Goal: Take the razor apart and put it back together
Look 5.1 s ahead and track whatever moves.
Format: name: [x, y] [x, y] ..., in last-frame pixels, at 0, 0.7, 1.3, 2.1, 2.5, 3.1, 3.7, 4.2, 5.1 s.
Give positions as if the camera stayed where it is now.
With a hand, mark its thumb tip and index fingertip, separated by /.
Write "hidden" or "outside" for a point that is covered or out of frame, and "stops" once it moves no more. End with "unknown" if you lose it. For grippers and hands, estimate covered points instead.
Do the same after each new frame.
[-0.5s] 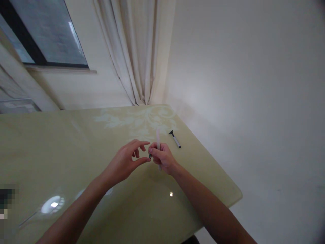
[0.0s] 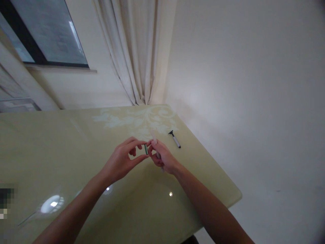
white toothbrush with dark bristles: [158, 155] [154, 154] [152, 154] [153, 153] [154, 150] [153, 151] [151, 152] [151, 153] [152, 149]
green razor blade cartridge: [146, 149] [140, 144] [140, 144] stops
left hand: [147, 154]/[148, 144] [142, 149]/[142, 139] [142, 150]/[142, 139] [143, 151]/[144, 141] stops
right hand: [151, 143]/[149, 148] [149, 144]/[157, 159] [150, 144]/[155, 160] stops

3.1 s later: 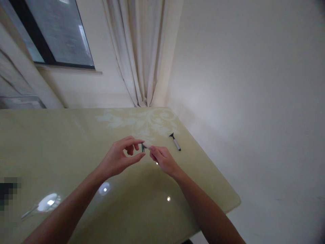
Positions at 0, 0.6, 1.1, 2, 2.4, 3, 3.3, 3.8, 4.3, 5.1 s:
left hand: [144, 152]/[146, 142] [142, 151]/[144, 142] [142, 151]/[143, 141] [143, 153]/[144, 143] [143, 152]/[144, 142] [143, 153]/[145, 143] [143, 153]/[145, 143] [143, 153]/[145, 143] [142, 152]/[144, 143] [142, 157]/[143, 149]

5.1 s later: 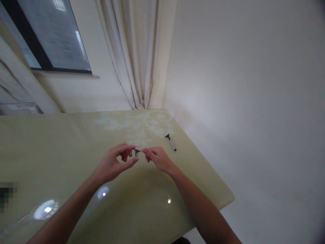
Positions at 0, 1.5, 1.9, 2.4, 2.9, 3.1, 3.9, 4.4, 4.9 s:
white toothbrush with dark bristles: [146, 152] [142, 159] [143, 156] [143, 156] [144, 154] [142, 156] [140, 157] [142, 152] [143, 152]
green razor blade cartridge: [136, 153] [129, 161] [131, 154] [132, 154] [131, 152] [131, 152] [129, 153] stops
left hand: [137, 159]/[138, 151] [129, 166]/[130, 157] [133, 158]/[133, 151] [134, 158]/[134, 151] [131, 156]/[132, 148] [131, 156]/[131, 148] stops
right hand: [142, 151]/[148, 163] [137, 157]/[143, 168] [140, 153]/[145, 163] [140, 154]/[141, 161] [142, 154]/[142, 161] [141, 155]/[139, 160] [140, 153]/[138, 158] stops

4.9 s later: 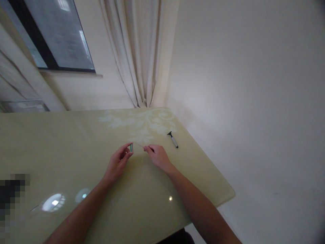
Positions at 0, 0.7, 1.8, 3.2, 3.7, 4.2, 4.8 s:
white toothbrush with dark bristles: [146, 148] [141, 153] [138, 156] [171, 135] [184, 137] [184, 138] [183, 140]
green razor blade cartridge: [131, 148] [131, 149] [130, 147] [145, 157] [164, 140] stops
left hand: [132, 152]/[132, 144] [132, 152]/[132, 145] [131, 151]/[131, 144] [146, 159]/[145, 153] [165, 143]/[162, 138] stops
right hand: [142, 148]/[142, 154] [140, 149]/[139, 155] [140, 152]/[140, 158] [166, 134]/[168, 141] [178, 137]/[176, 140] [180, 138]/[179, 139] [181, 138]/[180, 140]

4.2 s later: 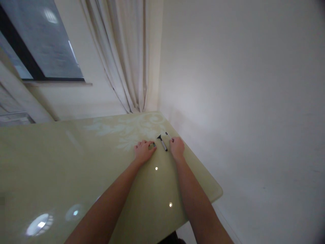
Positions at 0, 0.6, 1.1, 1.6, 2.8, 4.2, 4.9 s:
white toothbrush with dark bristles: [172, 140] [172, 142] [171, 147] [171, 147] [171, 147] hidden [172, 142]
green razor blade cartridge: [154, 144] [154, 145] [154, 145] [154, 145] [153, 144] [112, 156] [112, 156]
left hand: [155, 147]/[153, 143] [155, 148]/[153, 142] [149, 171]/[148, 174] [137, 177]/[140, 175] [136, 177]/[129, 183] [137, 168]/[134, 172] [164, 146]/[161, 147]
right hand: [171, 140]/[171, 141] [173, 140]/[172, 142] [159, 137]/[158, 137] [117, 178]/[115, 176] [158, 147]/[155, 143] [163, 137]/[162, 136] [172, 141]/[171, 141]

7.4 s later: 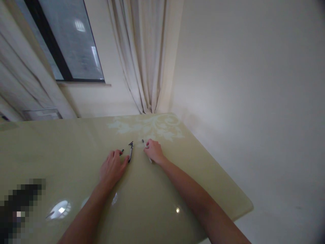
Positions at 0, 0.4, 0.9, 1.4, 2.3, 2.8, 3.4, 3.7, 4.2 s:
black and silver razor handle: [131, 152] [131, 152] [131, 152] [131, 152] [131, 152] [131, 152] [133, 149] [154, 156] [151, 158]
left hand: [127, 155]/[122, 154] [122, 155]/[118, 155] [123, 154]/[119, 156] [123, 155]/[119, 159] [133, 158]/[126, 164] [134, 162]/[125, 170] [134, 158]/[131, 163] [152, 167]/[147, 173] [139, 157]/[141, 148]
right hand: [147, 148]/[146, 146] [144, 149]/[144, 146] [141, 149]/[143, 146] [143, 149]/[144, 145] [152, 159]/[155, 160] [151, 166]/[155, 166] [150, 157]/[154, 163] [154, 151]/[148, 156] [151, 161]/[148, 166]

